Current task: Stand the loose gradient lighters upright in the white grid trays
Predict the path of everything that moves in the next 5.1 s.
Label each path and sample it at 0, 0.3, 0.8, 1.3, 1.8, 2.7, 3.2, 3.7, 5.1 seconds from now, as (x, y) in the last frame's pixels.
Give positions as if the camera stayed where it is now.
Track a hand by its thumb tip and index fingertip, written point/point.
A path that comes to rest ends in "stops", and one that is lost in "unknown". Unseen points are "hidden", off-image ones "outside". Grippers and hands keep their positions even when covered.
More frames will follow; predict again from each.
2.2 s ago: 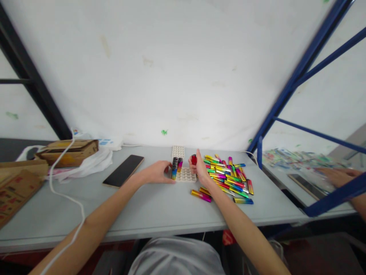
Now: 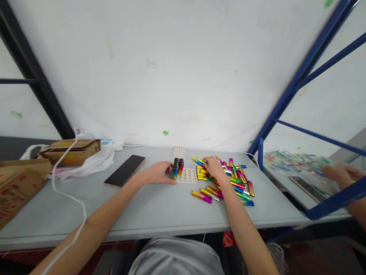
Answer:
green-gold gradient lighter: hidden (207, 161) (194, 160) (194, 162) (196, 163) (185, 168) (181, 171) stops
right hand: (204, 164)/(203, 160) (207, 164)/(205, 162) (194, 156)/(195, 152) (192, 154)/(189, 156) (190, 162)/(188, 168) (183, 163)/(181, 163) (182, 167)/(178, 166) (194, 159)/(190, 158) (196, 151)/(193, 155)

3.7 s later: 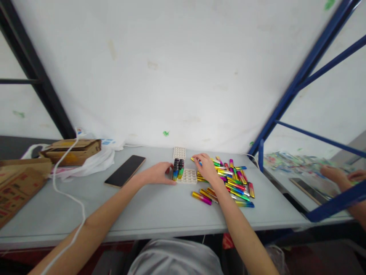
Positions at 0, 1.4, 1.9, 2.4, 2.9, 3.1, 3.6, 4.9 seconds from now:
blue-gold gradient lighter: (198, 160) (196, 160) (197, 161) (190, 166) (183, 172) (180, 175) stops
right hand: (194, 160)/(191, 159) (196, 152)/(194, 155) (191, 159)/(193, 167) unknown

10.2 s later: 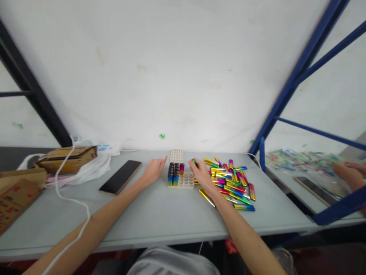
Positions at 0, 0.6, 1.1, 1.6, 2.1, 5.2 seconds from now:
green-gold gradient lighter: (195, 163) (186, 172) (182, 172) (182, 171) (182, 171) hidden
red-gold gradient lighter: hidden hidden hidden (206, 168) (201, 160) (182, 172)
left hand: (168, 158)/(161, 169) (167, 161)/(166, 166) (169, 162)/(162, 170) (167, 160)/(158, 169) (168, 161)/(165, 167) outside
right hand: (190, 162)/(192, 169) (183, 170)/(190, 177) (180, 173)/(184, 174) (202, 170)/(202, 170) (198, 159)/(199, 156) (181, 179)/(186, 180)

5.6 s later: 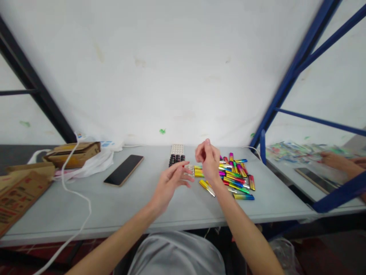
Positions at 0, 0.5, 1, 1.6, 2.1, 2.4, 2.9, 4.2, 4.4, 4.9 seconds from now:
green-gold gradient lighter: hidden hidden hidden (202, 151) (196, 157) (196, 157) (196, 156) (182, 168) stops
blue-gold gradient lighter: hidden (201, 167) (201, 167) (201, 167) (201, 167) (201, 167) (201, 167) (201, 167) (201, 167) (201, 157)
left hand: (186, 167)/(190, 167) (192, 176)/(208, 181) (165, 153)/(169, 148) (170, 147)/(172, 154) (166, 153)/(157, 161) (167, 155)/(158, 162) stops
right hand: (206, 140)/(197, 158) (181, 124)/(171, 149) (198, 171)/(199, 170) (200, 151)/(199, 152) (192, 148)/(191, 154) (194, 146)/(197, 161) (196, 145)/(193, 159) (200, 161)/(201, 161) (203, 172)/(201, 168) (202, 158)/(201, 160)

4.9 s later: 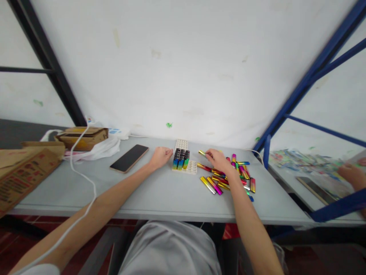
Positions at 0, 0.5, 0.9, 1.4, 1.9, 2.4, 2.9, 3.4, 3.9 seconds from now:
blue-gold gradient lighter: (205, 154) (204, 154) (200, 154) (203, 155) (189, 161) (186, 164) stops
right hand: (206, 155)/(205, 157) (201, 146)/(202, 154) (201, 144)/(198, 157) (201, 146)/(202, 158) (188, 155)/(189, 156) (185, 160)/(189, 159) (197, 154)/(198, 157) (203, 155)/(204, 156) (201, 147)/(199, 152)

